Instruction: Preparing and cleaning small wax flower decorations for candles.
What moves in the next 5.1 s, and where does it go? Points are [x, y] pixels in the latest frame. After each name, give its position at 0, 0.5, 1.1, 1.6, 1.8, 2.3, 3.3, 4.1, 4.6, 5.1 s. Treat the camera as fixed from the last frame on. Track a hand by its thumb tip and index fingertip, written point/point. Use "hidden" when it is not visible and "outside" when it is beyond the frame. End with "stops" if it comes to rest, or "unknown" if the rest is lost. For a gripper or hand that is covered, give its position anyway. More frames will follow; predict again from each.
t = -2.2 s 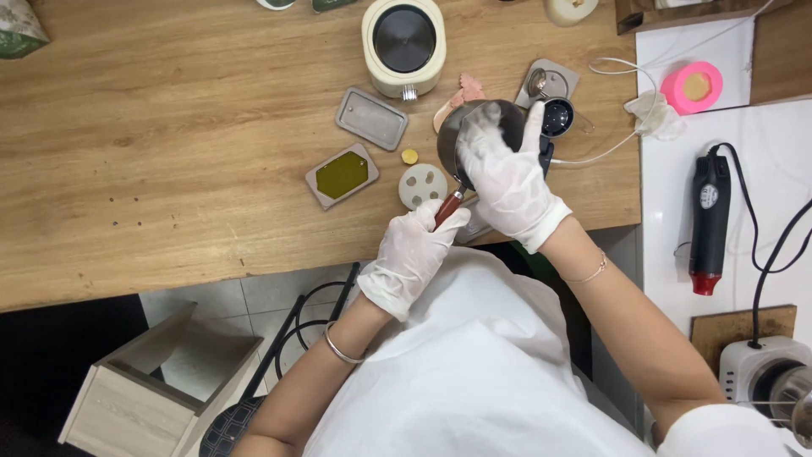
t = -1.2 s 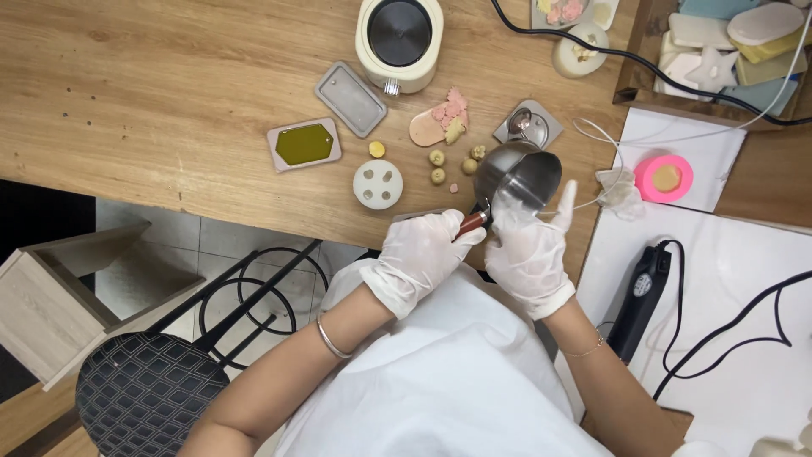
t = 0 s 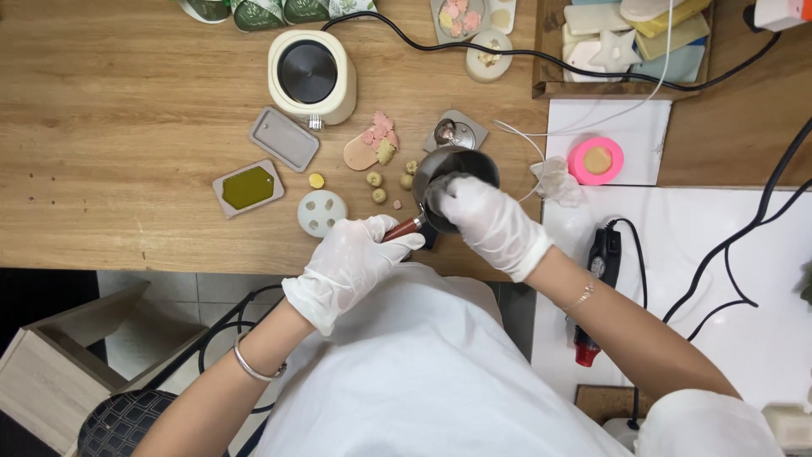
small steel saucepan with wooden handle: [454, 185] [429, 165] [436, 183] [445, 153] [429, 146] [300, 61] [288, 52] stops
crumpled white tissue: [443, 193] [429, 181] [449, 165] [507, 210] [612, 189] hidden hidden hidden [622, 165] [622, 165]
white square four-flower silicone mold: [501, 15] [501, 15] [501, 15] [501, 15] [501, 15] [501, 15] outside [419, 115] [357, 197] [323, 181]
cream wax flower: hidden hidden hidden hidden hidden hidden hidden [392, 90] [309, 185] [250, 179]
cream wax flower: hidden hidden hidden hidden hidden hidden hidden [441, 126] [373, 203] [322, 168]
left hand: [418, 242]/[396, 246] [398, 232]/[378, 233] [410, 243]/[387, 246] [406, 219]/[400, 226] [393, 212]/[397, 230] [307, 121]/[321, 141] [299, 124]/[232, 94] [358, 156]/[329, 118] [307, 169]/[333, 167] [302, 159]/[314, 149]
right hand: [444, 213]/[437, 206] [413, 199]/[412, 192] [441, 181]/[437, 172] [529, 207]/[525, 194] [626, 189]/[632, 193] [578, 144]/[593, 125] outside [443, 93]/[447, 73] [370, 164]/[363, 151] [293, 186]/[291, 149]

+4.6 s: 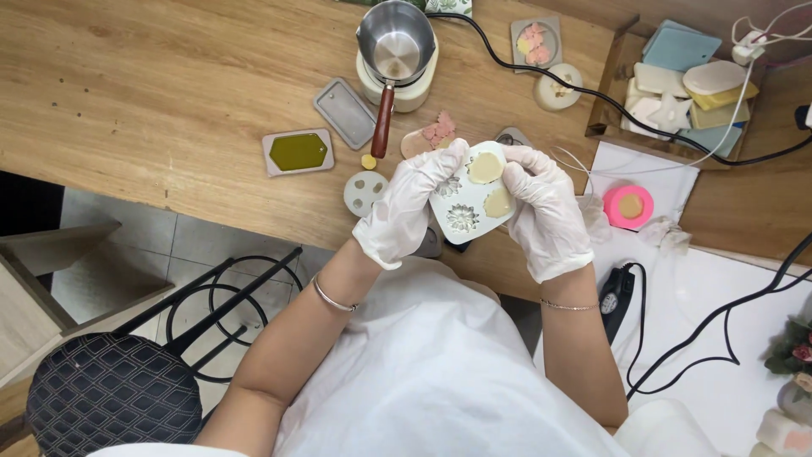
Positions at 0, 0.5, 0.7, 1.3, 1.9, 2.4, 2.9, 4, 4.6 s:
white square four-flower silicone mold: [472, 193] [405, 160] [379, 144] [309, 73] [295, 78] [332, 104] [307, 103] [274, 114] [298, 131]
cream wax flower: [485, 168] [437, 148] [425, 135] [396, 32] [376, 35] stops
cream wax flower: [499, 202] [455, 158] [438, 141] [391, 94] [374, 101] [399, 132] [401, 126] [377, 146] [399, 8]
left hand: [450, 152]/[472, 158] [419, 142]/[426, 136] [404, 129]/[416, 125] [330, 58]/[348, 68] [313, 92]/[332, 90] [370, 128]/[379, 123] [367, 130]/[380, 124] [367, 110]/[387, 121] [356, 128]/[372, 141]
right hand: [508, 165]/[498, 151] [420, 165]/[440, 129] [402, 149]/[417, 114] [405, 12]/[382, 24] [400, 15]/outside [389, 157]/[398, 100] [392, 135]/[394, 101] [376, 160]/[350, 121] outside

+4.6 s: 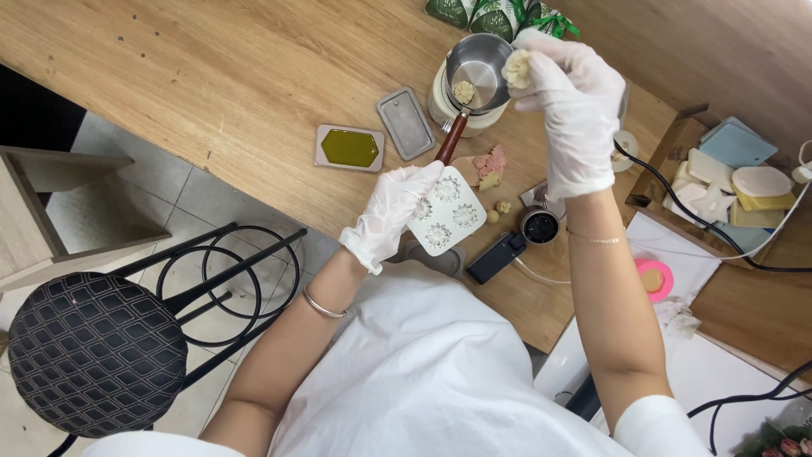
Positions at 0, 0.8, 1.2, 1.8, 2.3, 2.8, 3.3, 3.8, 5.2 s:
white square four-flower silicone mold: [443, 209] [648, 191] [732, 104] [666, 135] stops
cream wax flower: [518, 69] [491, 90] stops
metal spoon with wire handle: [551, 190] [551, 190] [551, 190] [551, 190] [551, 190] [551, 190] [551, 190] [594, 140] [557, 132]
small yellow-green wax bud: [470, 195] [470, 195] [470, 195] [470, 195] [470, 195] [470, 195] [470, 195] [470, 195] [451, 174]
left hand: [437, 168]/[445, 182] [482, 209]/[479, 187] [453, 244]/[450, 227] [463, 248]/[455, 229] [412, 237]/[393, 207] [419, 234]/[410, 196] [409, 234]/[402, 213] [420, 225]/[413, 207] [457, 183]/[451, 164]
right hand: [541, 48]/[531, 42] [598, 210]/[600, 180] [689, 105]/[711, 94] [666, 124]/[697, 110] [524, 263]/[526, 245] [543, 285]/[557, 273] [564, 239]/[578, 224] [655, 182]/[654, 162] [603, 164]/[595, 155]

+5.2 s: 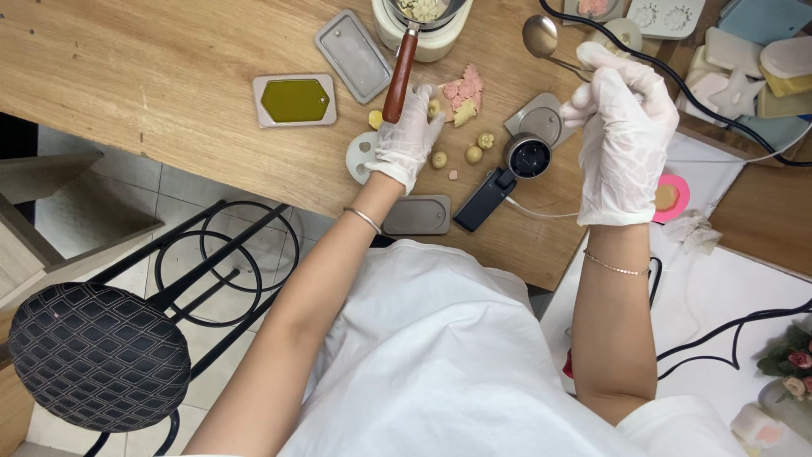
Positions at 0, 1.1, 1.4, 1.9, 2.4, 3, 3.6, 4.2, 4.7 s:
metal spoon with wire handle: [540, 36] [564, 54] [560, 55] [561, 56] [563, 45] [562, 45] [574, 43] [567, 57] [559, 60]
small yellow-green wax bud: [433, 109] [440, 93] [441, 93] hidden hidden [420, 153] stops
small yellow-green wax bud: [439, 160] [439, 160] [439, 160] [439, 160] [445, 116] [441, 91] stops
small yellow-green wax bud: [485, 140] [485, 140] [485, 140] [485, 140] [485, 140] [485, 140] [492, 137] [428, 120] [425, 100]
left hand: [443, 118]/[432, 96] [455, 162]/[445, 127] [447, 102]/[439, 64] [422, 160]/[423, 134] [448, 133]/[437, 115] [440, 111]/[437, 74] [491, 148]/[485, 123] [433, 129]/[425, 106] [427, 112]/[417, 76]
right hand: [608, 70]/[598, 58] [611, 95]/[601, 85] [612, 97]/[602, 87] [613, 102]/[601, 91] [626, 98]/[608, 79] [625, 98]/[608, 80] [635, 103]/[618, 84] [628, 110]/[610, 92] [622, 110]/[604, 92]

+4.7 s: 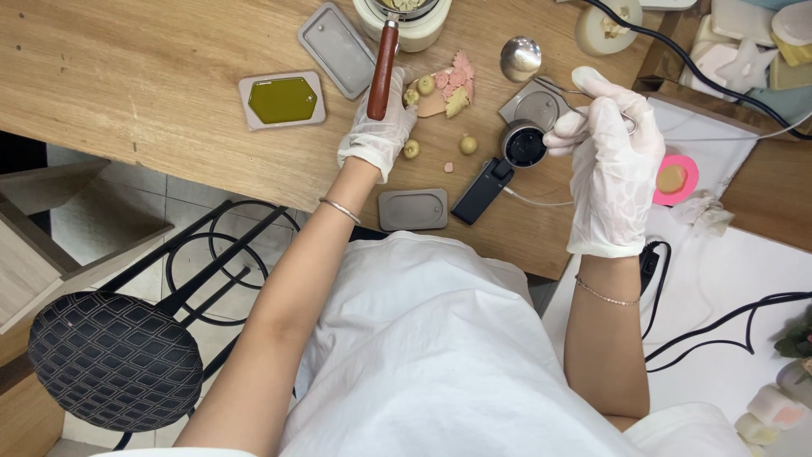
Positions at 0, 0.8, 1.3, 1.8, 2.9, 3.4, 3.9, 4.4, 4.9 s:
metal spoon with wire handle: [520, 58] [523, 63] [523, 65] [532, 60] [516, 66] [512, 70] [494, 57] outside outside
small yellow-green wax bud: [468, 145] [468, 145] [468, 145] [468, 145] [415, 114] [417, 109] [412, 117] stops
small yellow-green wax bud: [411, 96] [413, 94] [413, 94] [413, 94] [413, 94] [413, 94] [413, 94] [406, 103] [391, 111]
left hand: [415, 107]/[402, 71] [410, 163]/[415, 135] [439, 119]/[432, 105] [448, 129]/[443, 97] [421, 125]/[400, 112] [429, 121]/[405, 117] [408, 105]/[394, 79] [415, 108]/[394, 87] [401, 95]/[393, 92]
right hand: [606, 99]/[588, 80] [607, 103]/[589, 85] [607, 107]/[590, 90] [615, 106]/[597, 87] [599, 106]/[582, 90] [596, 109]/[578, 94] [594, 86]/[574, 67] outside outside

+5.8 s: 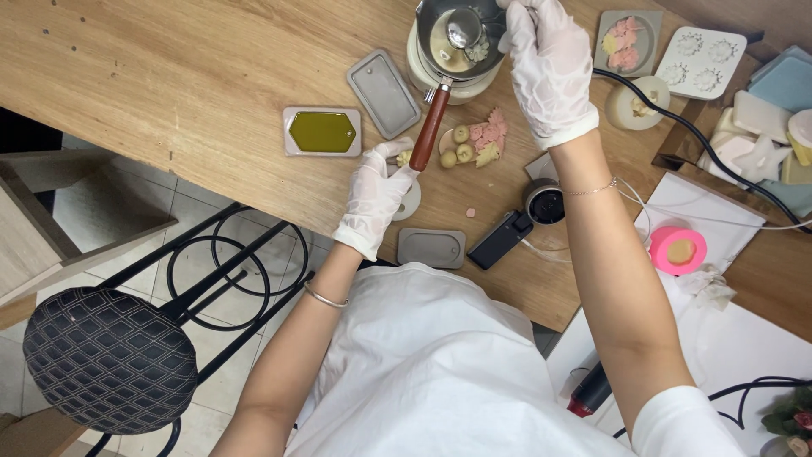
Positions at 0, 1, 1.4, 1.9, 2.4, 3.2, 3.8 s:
metal spoon with wire handle: [464, 28] [462, 50] [468, 43] [481, 49] [443, 118] [433, 119] [433, 111]
small yellow-green wax bud: [403, 157] [457, 145] [455, 139] [411, 144] [382, 218] [378, 235] [388, 208]
left hand: [421, 162]/[408, 139] [459, 153]/[459, 150] [457, 148]/[457, 145] [426, 158]/[419, 134] [390, 230]/[382, 206] [387, 245]/[376, 224] [400, 220]/[384, 199]
right hand: [511, 7]/[501, 5] [524, 22]/[509, 23] [535, 22]/[519, 18] [604, 27]/[571, 38] [509, 85]/[497, 90] [478, 88]/[466, 90] [491, 84]/[478, 86]

